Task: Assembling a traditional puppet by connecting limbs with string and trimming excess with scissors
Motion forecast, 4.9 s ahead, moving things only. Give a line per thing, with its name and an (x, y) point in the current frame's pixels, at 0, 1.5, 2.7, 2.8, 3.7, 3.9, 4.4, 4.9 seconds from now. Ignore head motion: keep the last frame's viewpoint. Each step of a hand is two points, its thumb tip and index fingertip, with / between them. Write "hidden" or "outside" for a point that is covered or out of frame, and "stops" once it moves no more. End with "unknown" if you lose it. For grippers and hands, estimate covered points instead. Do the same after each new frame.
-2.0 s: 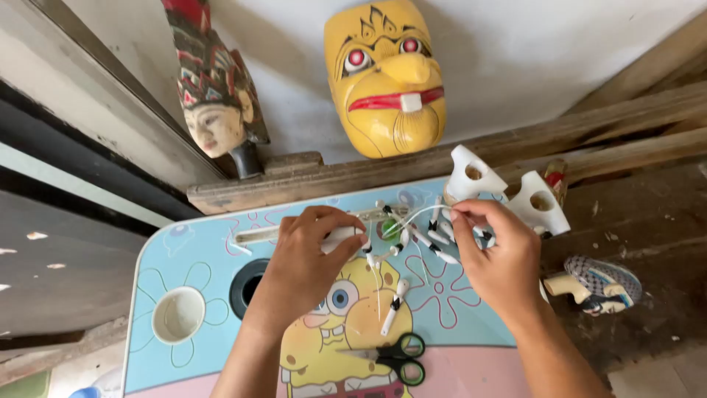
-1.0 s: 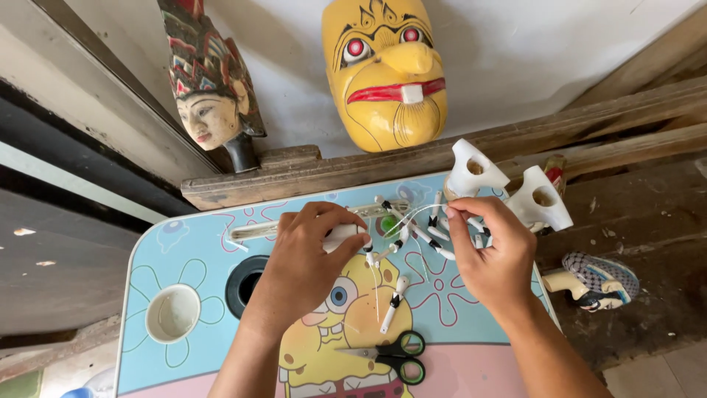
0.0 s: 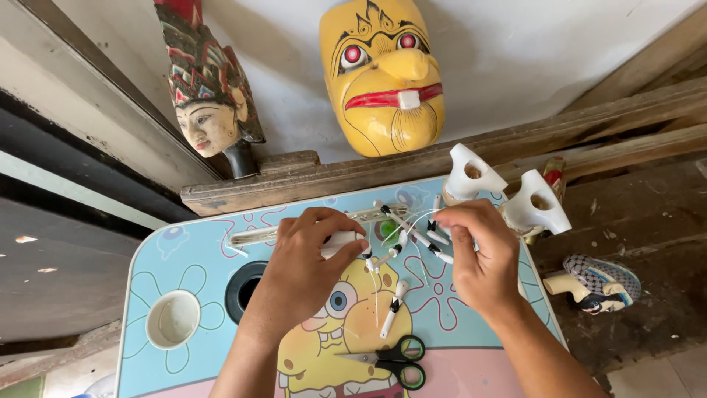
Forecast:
white puppet torso: (341, 242) (358, 255) stops
white jointed puppet arm: (371, 265) (378, 277) (385, 276) stops
white string: (415, 219) (384, 259) stops
left hand: (361, 242)/(359, 232) (378, 261)/(384, 240) (377, 260)/(381, 248) stops
right hand: (456, 215)/(434, 220) (389, 257)/(389, 252) (392, 252)/(390, 248) (393, 251)/(389, 247) (392, 256)/(388, 244) stops

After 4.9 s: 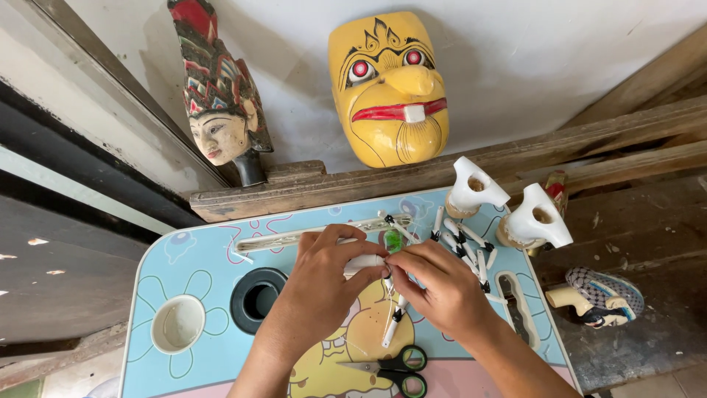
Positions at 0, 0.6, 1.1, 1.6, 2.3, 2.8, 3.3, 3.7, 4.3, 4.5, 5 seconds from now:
white string: (388, 269) (390, 265) (391, 266) (390, 265) (388, 284) hidden hidden hidden (397, 268) (409, 250) (432, 249)
left hand: (383, 269)/(389, 256) (382, 269)/(388, 257) (383, 270)/(389, 254) (388, 271)/(389, 256) (382, 265)/(385, 243) (372, 288)/(363, 226) (365, 279)/(364, 284) (369, 287)/(363, 286) (361, 265)/(357, 269) (356, 256)/(351, 265) (353, 257)/(348, 266)
right hand: (393, 263)/(392, 257) (397, 264)/(395, 255) (397, 264)/(396, 260) (394, 266)/(395, 256) (387, 273)/(385, 255) (389, 283)/(387, 254) (391, 288)/(388, 266) (392, 288)/(388, 267) (390, 285)/(389, 258) (432, 250)/(415, 233) (493, 244)/(474, 241)

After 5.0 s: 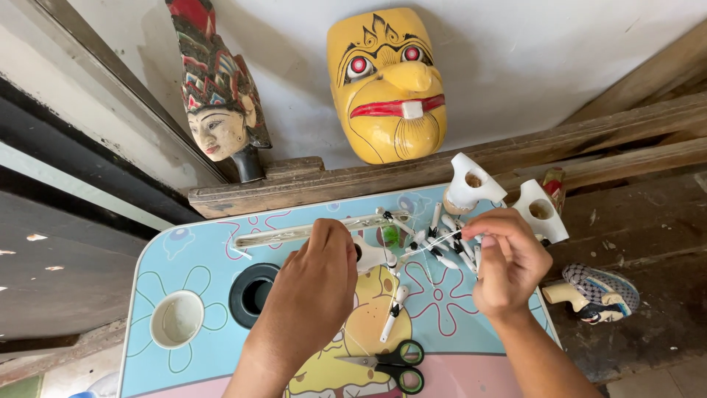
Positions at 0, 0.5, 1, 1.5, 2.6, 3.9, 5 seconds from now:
white string: (429, 244) (430, 251) (432, 245) (428, 249) (388, 249) (398, 245) (434, 232)
left hand: (350, 251)/(345, 261) (348, 255)/(344, 263) (347, 251)/(344, 261) (345, 249)/(341, 260) (351, 250)/(346, 258) (394, 264)/(391, 250) (387, 258)/(386, 248)
right hand: (488, 239)/(470, 236) (478, 243)/(467, 254) (497, 243)/(475, 238) (477, 245)/(472, 261) (395, 270)/(394, 245) (403, 254)/(400, 248) (458, 226)/(460, 222)

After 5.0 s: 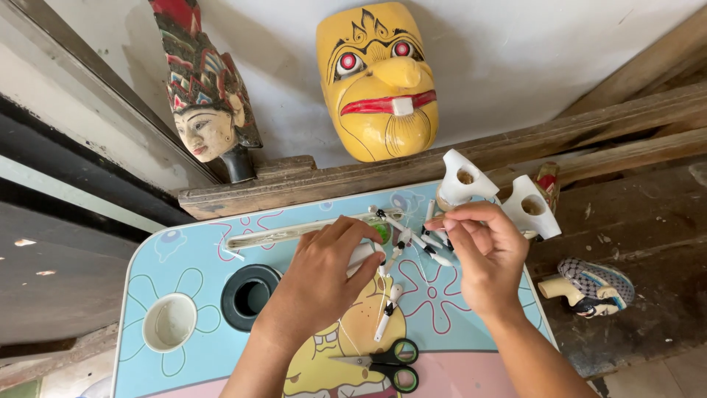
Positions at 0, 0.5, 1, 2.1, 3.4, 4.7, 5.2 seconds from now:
white puppet torso: (359, 256) (360, 257) (335, 252) stops
white jointed puppet arm: (382, 269) (378, 275) (378, 275) (369, 267) (406, 235) (383, 246) (371, 257)
white string: (426, 230) (431, 231) (434, 227) (426, 231) hidden (421, 246) (413, 248)
left hand: (379, 257)/(378, 247) (388, 270)/(376, 243) (423, 315)/(409, 297) (401, 310)/(372, 264) (421, 296)/(405, 280) (388, 252)/(395, 251) (394, 257)/(405, 248)
right hand: (450, 224)/(452, 219) (438, 225)/(441, 221) (443, 223)/(444, 219) (440, 223)/(424, 226) (406, 239)/(408, 237) (435, 238)/(438, 223) (427, 249)/(442, 232)

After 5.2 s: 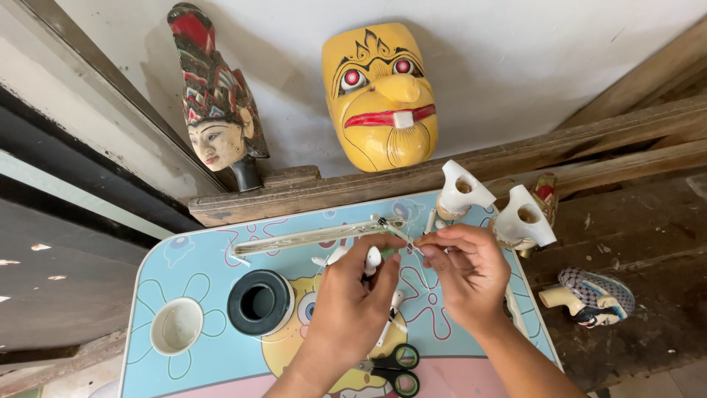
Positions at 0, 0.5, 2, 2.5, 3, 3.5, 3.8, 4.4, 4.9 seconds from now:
white jointed puppet arm: (372, 260) (370, 260) (361, 271) (358, 268) (362, 269) (372, 256) (396, 260) (401, 269) (408, 269)
white string: (413, 252) (416, 252) (408, 272) (411, 267) (410, 266) (424, 266) (423, 264) (418, 276) (424, 273)
left hand: (395, 259)/(405, 251) (386, 255)/(402, 254) (401, 259)/(404, 264) (401, 259)/(402, 265) (402, 260)/(404, 266) (366, 258)/(397, 256) (401, 267)/(419, 253) (406, 279)/(406, 261) (413, 278)/(417, 254)
right hand: (426, 253)/(441, 237) (428, 251)/(442, 236) (407, 260)/(416, 251) (419, 258)/(423, 260) (414, 262)/(420, 261) (431, 252)/(432, 253) (436, 252)/(437, 252) (426, 269)/(425, 268) (431, 268)/(431, 269)

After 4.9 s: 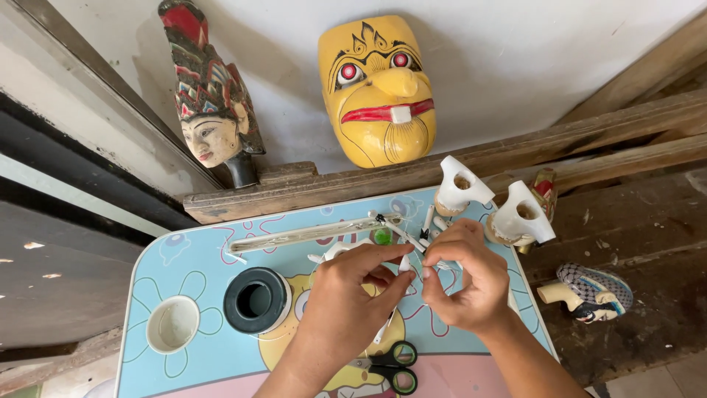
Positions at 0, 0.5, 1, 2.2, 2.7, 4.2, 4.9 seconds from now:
white string: (421, 271) (418, 272) (418, 271) (413, 269) (412, 272) (400, 259) (398, 256)
left hand: (410, 276)/(414, 251) (412, 278)/(415, 251) (410, 278)/(413, 252) (411, 277)/(411, 256) (411, 277)/(406, 257) (389, 262)/(398, 249) (394, 259)/(394, 250)
right hand: (429, 265)/(428, 267) (426, 265)/(427, 268) (425, 267)/(427, 270) (416, 272)/(417, 253) (415, 261)/(415, 261) (408, 266)/(410, 240) (404, 261)/(401, 248)

